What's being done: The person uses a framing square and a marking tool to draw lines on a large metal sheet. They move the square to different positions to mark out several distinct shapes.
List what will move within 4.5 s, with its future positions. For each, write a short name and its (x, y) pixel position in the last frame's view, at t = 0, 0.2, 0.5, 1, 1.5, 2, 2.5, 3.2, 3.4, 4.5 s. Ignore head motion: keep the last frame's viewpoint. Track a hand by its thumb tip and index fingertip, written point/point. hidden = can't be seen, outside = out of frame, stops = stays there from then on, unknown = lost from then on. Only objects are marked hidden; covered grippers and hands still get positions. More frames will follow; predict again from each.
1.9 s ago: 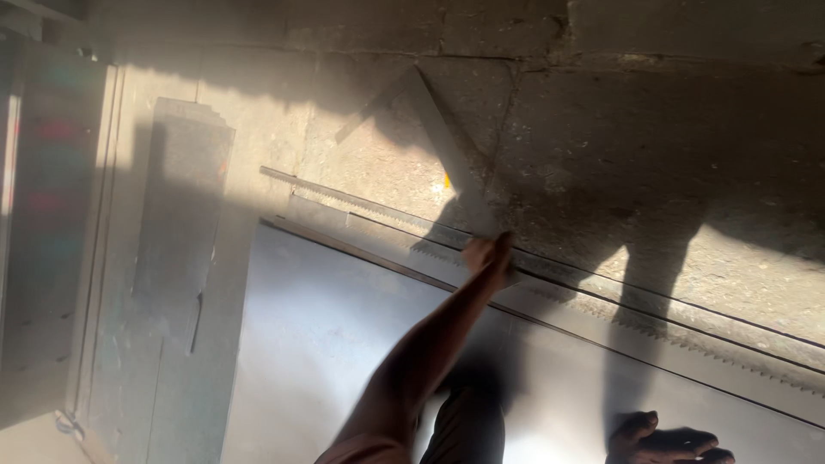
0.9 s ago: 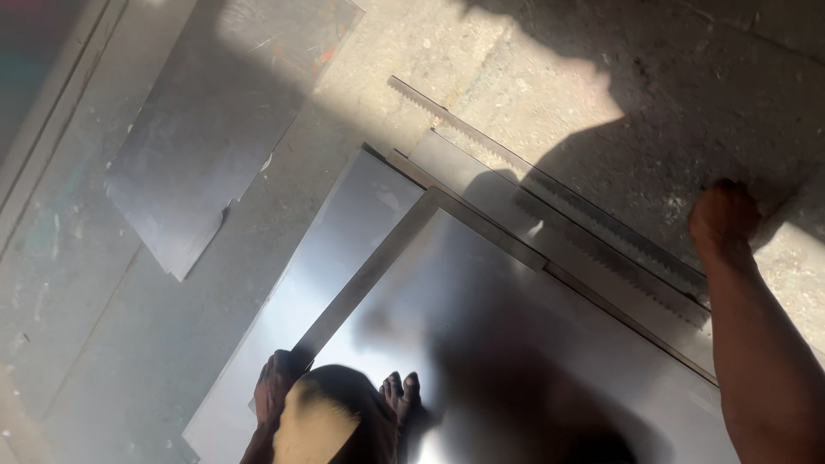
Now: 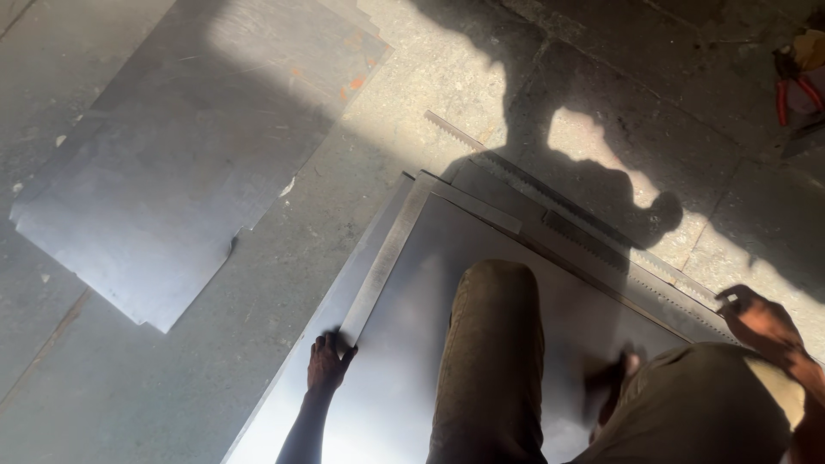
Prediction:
steel framing square: (393, 242) (390, 247) (389, 256) (385, 252) (403, 231) (396, 223) (398, 219) (399, 215) (398, 217) (402, 212)
left hand: (358, 346)/(333, 330) (349, 351)/(328, 333) (348, 365)/(327, 351) (360, 245)/(351, 237) (430, 212)/(426, 175) (422, 202)/(417, 174) (418, 203)/(420, 173) (418, 201)/(422, 176) (418, 202)/(425, 171) (418, 200)/(425, 167)
right hand: (713, 294)/(720, 288) (673, 261)/(677, 247) (573, 241)/(575, 223) (504, 243)/(508, 217) (505, 242)/(512, 226) (499, 245)/(504, 227) (500, 247)/(503, 229) (498, 246)/(502, 228) (496, 245)/(498, 224) (495, 244)/(500, 220)

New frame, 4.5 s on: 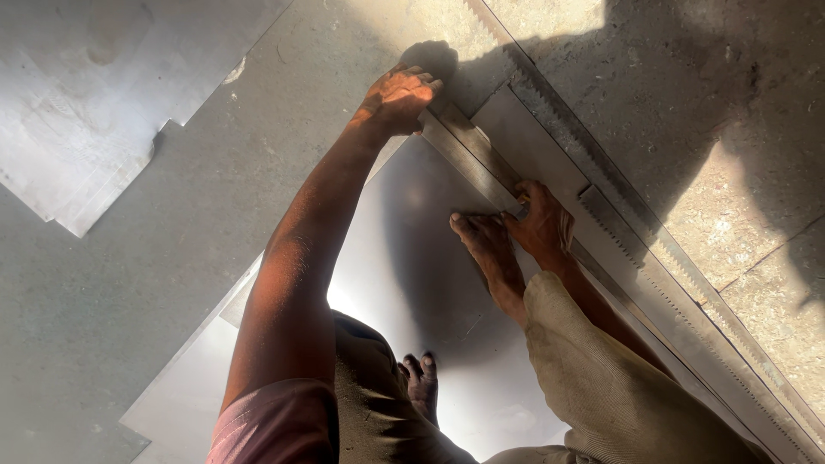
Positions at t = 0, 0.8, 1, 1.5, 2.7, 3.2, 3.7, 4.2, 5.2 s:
steel framing square: (388, 155) (389, 152) (328, 195) (322, 197) (303, 230) (340, 196) (374, 168) (387, 173) (383, 168)
yellow marking scriber: hidden (564, 194) (563, 174) (405, 138) hidden (467, 97) hidden hidden (539, 211)
left hand: (418, 131)/(437, 84) (420, 129)/(439, 81) (420, 122)/(439, 85) (257, 236)/(214, 234) (266, 295)/(225, 343) (259, 296)/(219, 341) (411, 124)/(412, 86) (434, 148)/(451, 98) (432, 139)/(440, 100)
right hand: (503, 217)/(520, 188) (545, 198)/(558, 184) (561, 184)/(555, 171) (423, 143)/(414, 128) (341, 183)/(330, 190) (486, 116)/(469, 85) (507, 211)/(522, 188) (518, 227)/(532, 200) (517, 224)/(536, 204)

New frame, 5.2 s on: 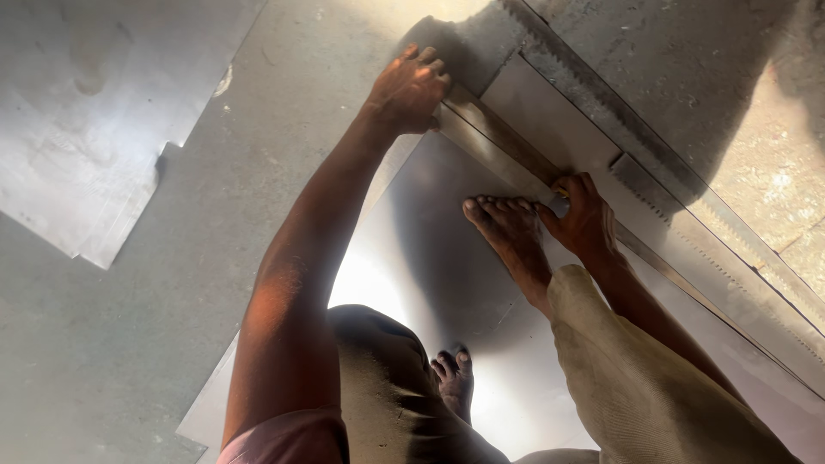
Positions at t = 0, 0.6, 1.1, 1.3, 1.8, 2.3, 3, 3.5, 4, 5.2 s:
steel framing square: (389, 168) (388, 168) (387, 171) (386, 171) (387, 169) (399, 162) (376, 187) (378, 186) (371, 195) (371, 168)
yellow marking scriber: (562, 192) (562, 190) (562, 192) (566, 191) (573, 190) (581, 188) (553, 115) hidden hidden hidden
left hand: (438, 129)/(442, 85) (436, 131)/(444, 79) (436, 131)/(442, 77) (437, 130)/(442, 72) (436, 128)/(444, 76) (436, 128)/(446, 74) (403, 103)/(411, 75) (283, 323)/(265, 363) (291, 313)/(265, 365) (306, 284)/(268, 295)
right hand: (539, 209)/(559, 186) (541, 209)/(559, 186) (541, 211)/(559, 187) (540, 212)/(558, 188) (541, 212)/(559, 188) (555, 200)/(567, 177) (556, 125)/(551, 110) (397, 145)/(368, 131) (267, 302)/(269, 305) (706, 329)/(715, 294)

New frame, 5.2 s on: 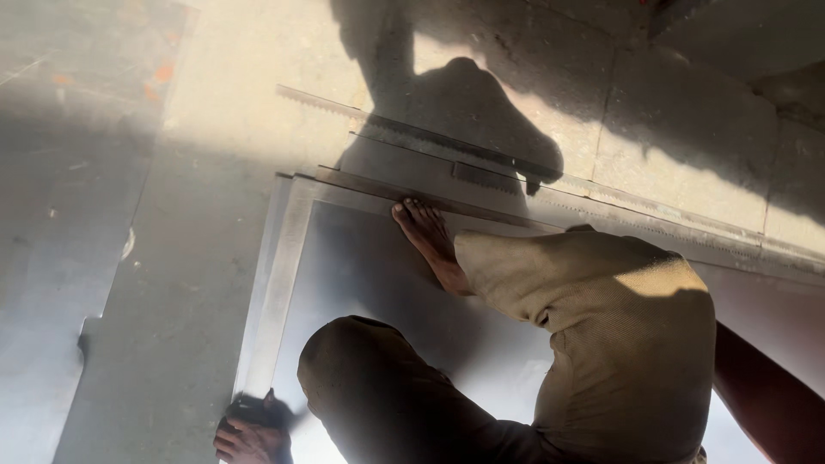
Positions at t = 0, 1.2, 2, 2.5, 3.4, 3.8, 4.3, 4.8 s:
steel framing square: (286, 264) (182, 246) stops
yellow marking scriber: hidden (468, 39) hidden hidden hidden hidden hidden (179, 396)
long toothed saw blade: (683, 236) (398, 49) (257, 369) (261, 376) (258, 403) (262, 376) (258, 395) (249, 451)
left hand: (268, 394)/(235, 425) (431, 74)/(421, 85) outside outside outside outside outside outside
right hand: (565, 242)/(556, 217) (450, 75)/(447, 55) (301, 289)/(289, 257) (286, 317)/(270, 289) (280, 316)/(264, 292) (279, 314)/(266, 286) (279, 307)/(267, 284) (195, 390)/(169, 397)

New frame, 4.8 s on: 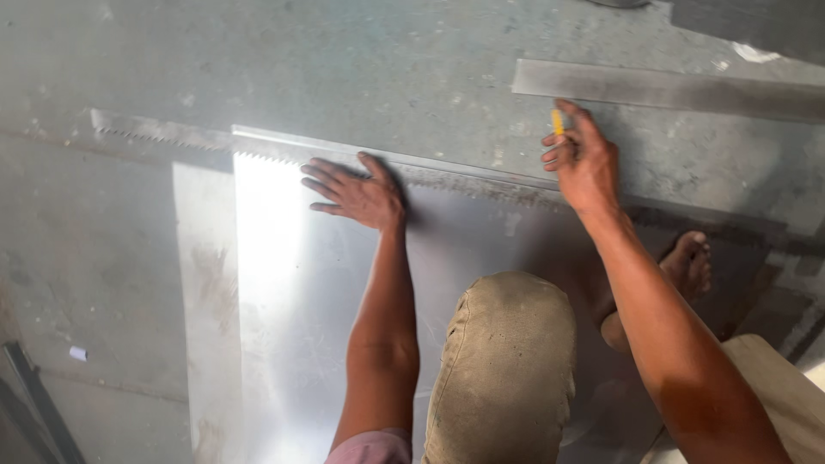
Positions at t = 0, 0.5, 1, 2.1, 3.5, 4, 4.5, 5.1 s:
yellow marking scriber: (557, 124) hidden hidden (609, 225) (608, 228) (608, 226) (612, 225) (474, 135)
long toothed saw blade: (445, 182) (366, 165) (428, 176) (514, 197) (500, 199) (496, 195) (492, 194) (455, 187)
right hand: (564, 143)/(558, 111) (291, 123)/(282, 121) (551, 191)/(527, 173) (600, 227)/(622, 209) (598, 224)/(619, 209) (597, 223)/(620, 208) (602, 222)/(624, 207) (488, 144)/(477, 132)

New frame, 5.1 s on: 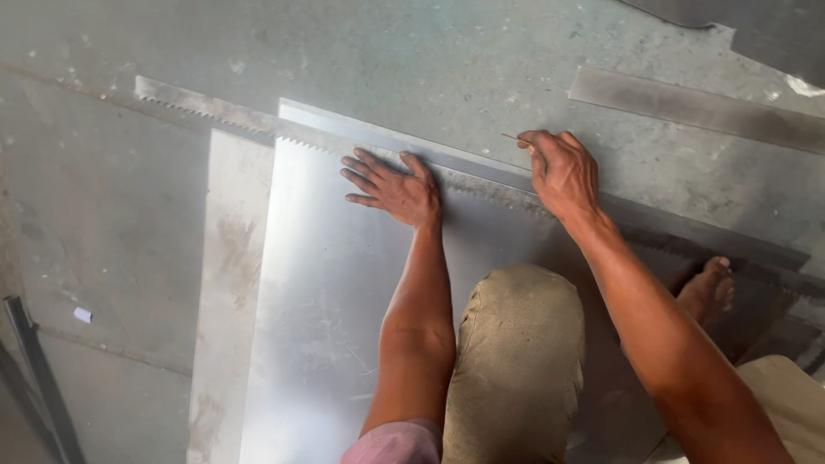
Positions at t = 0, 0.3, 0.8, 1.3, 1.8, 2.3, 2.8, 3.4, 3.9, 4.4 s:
steel framing square: (728, 116) (728, 116) (728, 116) (728, 116) (752, 123) outside (747, 298) (647, 312) (638, 308) (635, 305)
yellow marking scriber: (521, 139) (552, 164) (596, 198) (632, 227) (665, 286) (698, 345) (730, 403) (737, 401) (743, 399) (724, 367)
long toothed saw blade: (483, 188) (357, 142) (470, 177) (503, 184) (613, 186) stops
left hand: (401, 154)/(353, 152) (408, 150)/(354, 150) (399, 155)/(357, 147) (400, 132)/(362, 122) (608, 128)/(639, 72) (760, 103)/(760, 60) (654, 317)/(623, 288) (587, 303)/(593, 279) (572, 299)/(582, 278) (573, 300)/(587, 274)
right hand: (533, 149)/(524, 136) (359, 128)/(352, 119) (527, 190)/(500, 167) (641, 241)/(655, 227) outside (724, 457)/(729, 447) (733, 409)/(737, 397) (737, 390)/(744, 381) (737, 390)/(745, 386) (714, 363)/(724, 361)

